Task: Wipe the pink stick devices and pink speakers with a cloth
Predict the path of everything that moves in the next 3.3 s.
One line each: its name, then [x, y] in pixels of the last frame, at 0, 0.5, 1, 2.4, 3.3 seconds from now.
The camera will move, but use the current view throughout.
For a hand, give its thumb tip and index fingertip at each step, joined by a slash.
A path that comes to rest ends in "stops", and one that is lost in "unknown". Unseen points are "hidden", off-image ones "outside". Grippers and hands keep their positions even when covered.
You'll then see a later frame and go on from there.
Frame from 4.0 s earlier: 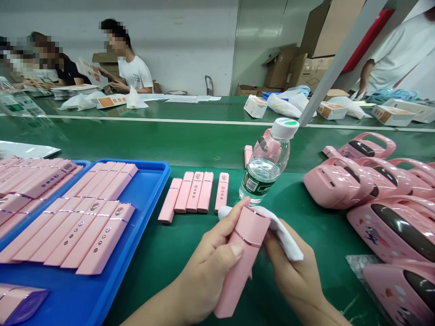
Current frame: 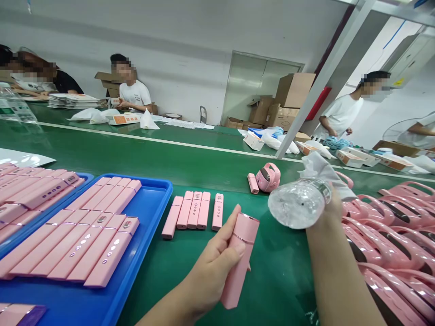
pink stick device: [239, 260] [236, 255] [234, 250] hidden [233, 245]
white cloth: hidden hidden [336, 187] [230, 243] [263, 227]
clear plastic bottle with green label: hidden hidden [313, 210] [285, 204] [285, 204]
left hand: [244, 240]/[237, 209] [255, 250]/[262, 256] [260, 263]/[248, 264] [215, 216]/[239, 213] [212, 220]/[234, 209]

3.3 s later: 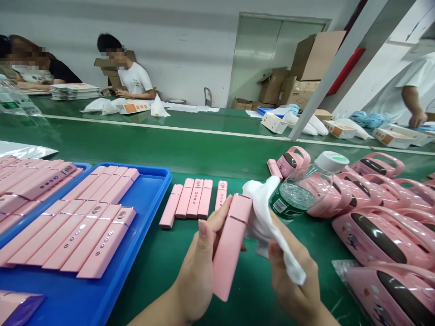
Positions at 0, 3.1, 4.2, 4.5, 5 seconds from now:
pink stick device: [231, 246] [246, 247] [240, 241] [242, 244] [243, 268]
white cloth: [271, 225] [287, 248] [286, 243] [288, 242] [283, 243]
left hand: [203, 216]/[234, 200] [265, 274]/[249, 210] [261, 257]/[242, 200] [257, 247]/[244, 207] [243, 235]/[242, 214]
right hand: [267, 243]/[263, 210] [272, 247]/[271, 220] [289, 245]/[273, 231] [294, 242]/[276, 223] [283, 244]/[271, 223]

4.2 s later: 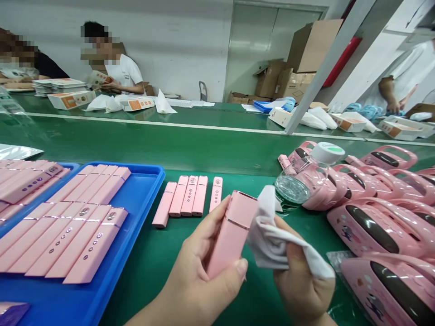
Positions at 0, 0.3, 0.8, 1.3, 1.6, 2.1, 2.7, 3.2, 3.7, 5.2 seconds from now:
pink stick device: [231, 240] [234, 243] [235, 267] [233, 267] [233, 267] [233, 269] [234, 270] [233, 270] [236, 267] [257, 270]
white cloth: [280, 240] [282, 238] [277, 239] [278, 239] [278, 239] [280, 240] [282, 240] [282, 240] [283, 238] [289, 234]
left hand: [253, 257]/[234, 197] [249, 246]/[237, 204] [235, 234]/[236, 211] [234, 237]/[230, 207] [232, 235]/[235, 207] [233, 238]/[239, 210] [236, 237]/[246, 210] [233, 239]/[244, 211] [236, 232]/[243, 212] [246, 248]/[257, 217]
right hand: [283, 242]/[266, 228] [288, 238]/[270, 219] [276, 241]/[264, 219] [276, 240]/[266, 218] [278, 240]/[267, 220] [279, 240]/[266, 219] [280, 237]/[268, 219] [280, 239]/[268, 218] [281, 237]/[267, 220] [265, 232]/[264, 217]

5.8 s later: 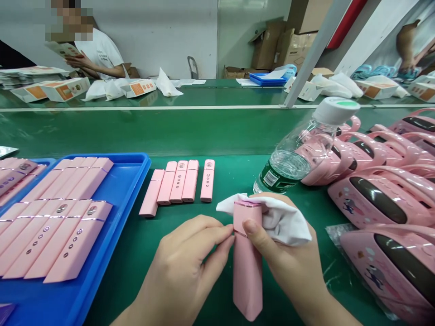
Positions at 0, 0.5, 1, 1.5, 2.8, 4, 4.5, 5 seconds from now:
white cloth: [275, 218] [274, 220] [277, 220] [279, 215] [276, 214] [271, 213] [264, 216] [267, 217]
left hand: [229, 240]/[238, 238] [230, 240]/[235, 250] [229, 238]/[236, 250] [226, 240]/[229, 246] [236, 247]/[247, 240] [233, 243]/[245, 235] [231, 240]/[238, 252] [225, 235]/[234, 243]
right hand: [242, 221]/[250, 201] [240, 224]/[249, 203] [240, 224]/[249, 204] [246, 216]/[254, 200] [240, 215]/[255, 213] [238, 213]/[253, 210] [231, 217]/[249, 210] [232, 216]/[249, 209]

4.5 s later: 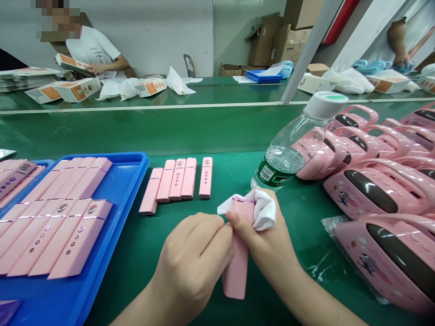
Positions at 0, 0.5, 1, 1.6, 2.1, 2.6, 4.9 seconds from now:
pink stick device: [238, 248] [240, 250] [249, 245] [262, 239] [238, 241] [233, 217] [227, 138]
white cloth: [260, 209] [262, 210] [278, 203] [283, 196] [276, 211] [246, 220] [250, 138]
pink speaker with handle: [313, 157] [313, 157] [313, 157] [313, 157] [313, 157] [313, 157] [237, 132]
left hand: [228, 232]/[235, 243] [223, 228]/[231, 235] [217, 219]/[226, 221] [248, 243]/[255, 262] [264, 263]/[260, 234] [228, 235]/[215, 197] [181, 134]/[180, 124]
right hand: [228, 211]/[245, 204] [229, 210]/[245, 203] [264, 196]/[261, 193] [292, 188]/[266, 192] [259, 209]/[243, 185] [228, 221]/[215, 202] [239, 123]/[242, 127]

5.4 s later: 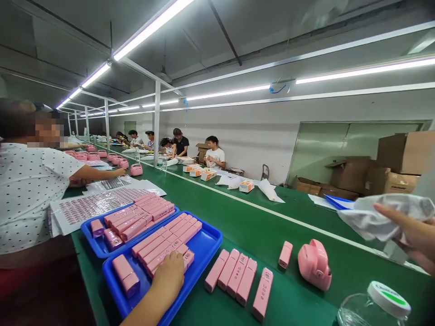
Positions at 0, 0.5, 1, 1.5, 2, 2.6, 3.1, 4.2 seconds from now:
white cloth: [381, 219] [279, 257] [267, 291] outside [285, 301] [283, 303] [304, 324] outside
pink stick device: [178, 266] [241, 271] [244, 321] [254, 312] outside [257, 325] [247, 317] outside
left hand: [177, 273]/[182, 265] [242, 256]/[245, 268] [238, 268]/[268, 295] [258, 290]/[265, 314] [261, 306]/[271, 319] outside/[274, 321] outside/[255, 317] [265, 312]/outside
right hand: [375, 198]/[378, 211] [292, 250]/[276, 232] [254, 317]/[252, 282] outside/[302, 306] outside/[273, 297] outside/[268, 312] outside/[300, 323] outside/[291, 319]

